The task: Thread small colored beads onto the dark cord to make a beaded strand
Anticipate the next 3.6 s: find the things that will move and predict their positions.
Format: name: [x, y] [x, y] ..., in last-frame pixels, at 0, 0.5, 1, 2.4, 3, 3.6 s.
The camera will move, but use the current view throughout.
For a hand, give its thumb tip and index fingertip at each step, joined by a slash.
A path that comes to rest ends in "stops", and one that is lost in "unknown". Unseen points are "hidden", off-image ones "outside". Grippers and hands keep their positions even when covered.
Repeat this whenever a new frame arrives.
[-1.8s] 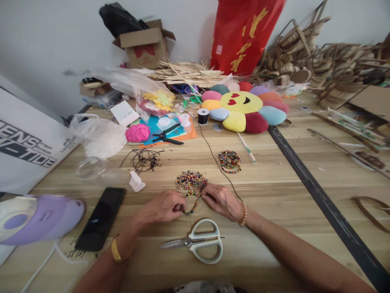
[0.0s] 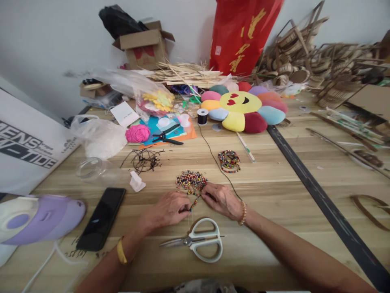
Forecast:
dark cord strung with colored beads: [191, 208] [191, 207] [192, 204] [195, 201] [196, 200] [199, 198]
left hand: [188, 213]/[184, 213] [188, 213]/[183, 213] [191, 209]/[187, 211] [191, 205]/[189, 208] [194, 203]/[193, 206] [198, 199]/[202, 198]

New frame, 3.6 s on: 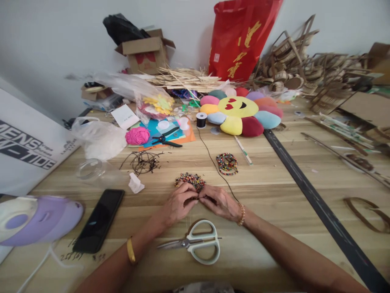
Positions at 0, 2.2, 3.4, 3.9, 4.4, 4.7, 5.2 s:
dark cord strung with colored beads: [197, 199] [201, 197] [198, 208] [201, 215] [203, 209] [202, 209] [194, 212]
right hand: [201, 200]/[200, 203] [202, 198]/[203, 201] [217, 191]/[218, 195] [218, 198]/[224, 203] [235, 184]/[239, 182] [210, 192]/[208, 192] [187, 200]/[190, 197]

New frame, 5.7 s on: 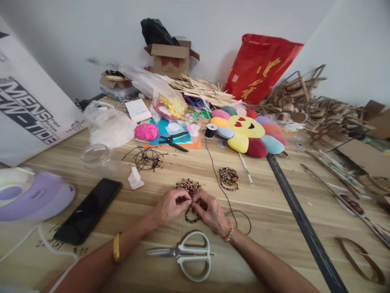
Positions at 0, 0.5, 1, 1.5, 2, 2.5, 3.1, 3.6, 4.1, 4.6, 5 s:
left hand: [190, 202]/[191, 205] [189, 201]/[189, 205] [189, 201]/[190, 204] [183, 194]/[185, 196] [188, 198]/[188, 203] [189, 198]/[189, 198] stops
right hand: [191, 204]/[193, 206] [192, 202]/[193, 205] [191, 203]/[193, 204] [195, 198]/[196, 202] [195, 196]/[197, 200] [195, 199]/[195, 203] stops

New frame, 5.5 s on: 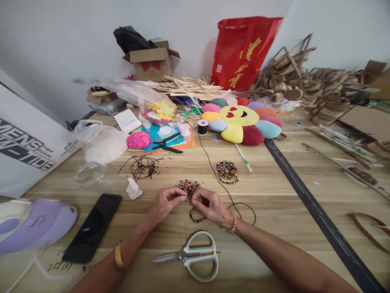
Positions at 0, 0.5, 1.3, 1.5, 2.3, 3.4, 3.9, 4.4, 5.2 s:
left hand: [187, 199]/[187, 198] [187, 199]/[187, 198] [187, 200]/[188, 199] [187, 200]/[188, 199] [189, 204]/[187, 204] [188, 198]/[187, 201] [187, 198]/[190, 200] [191, 201]/[192, 205] [188, 200]/[189, 198]

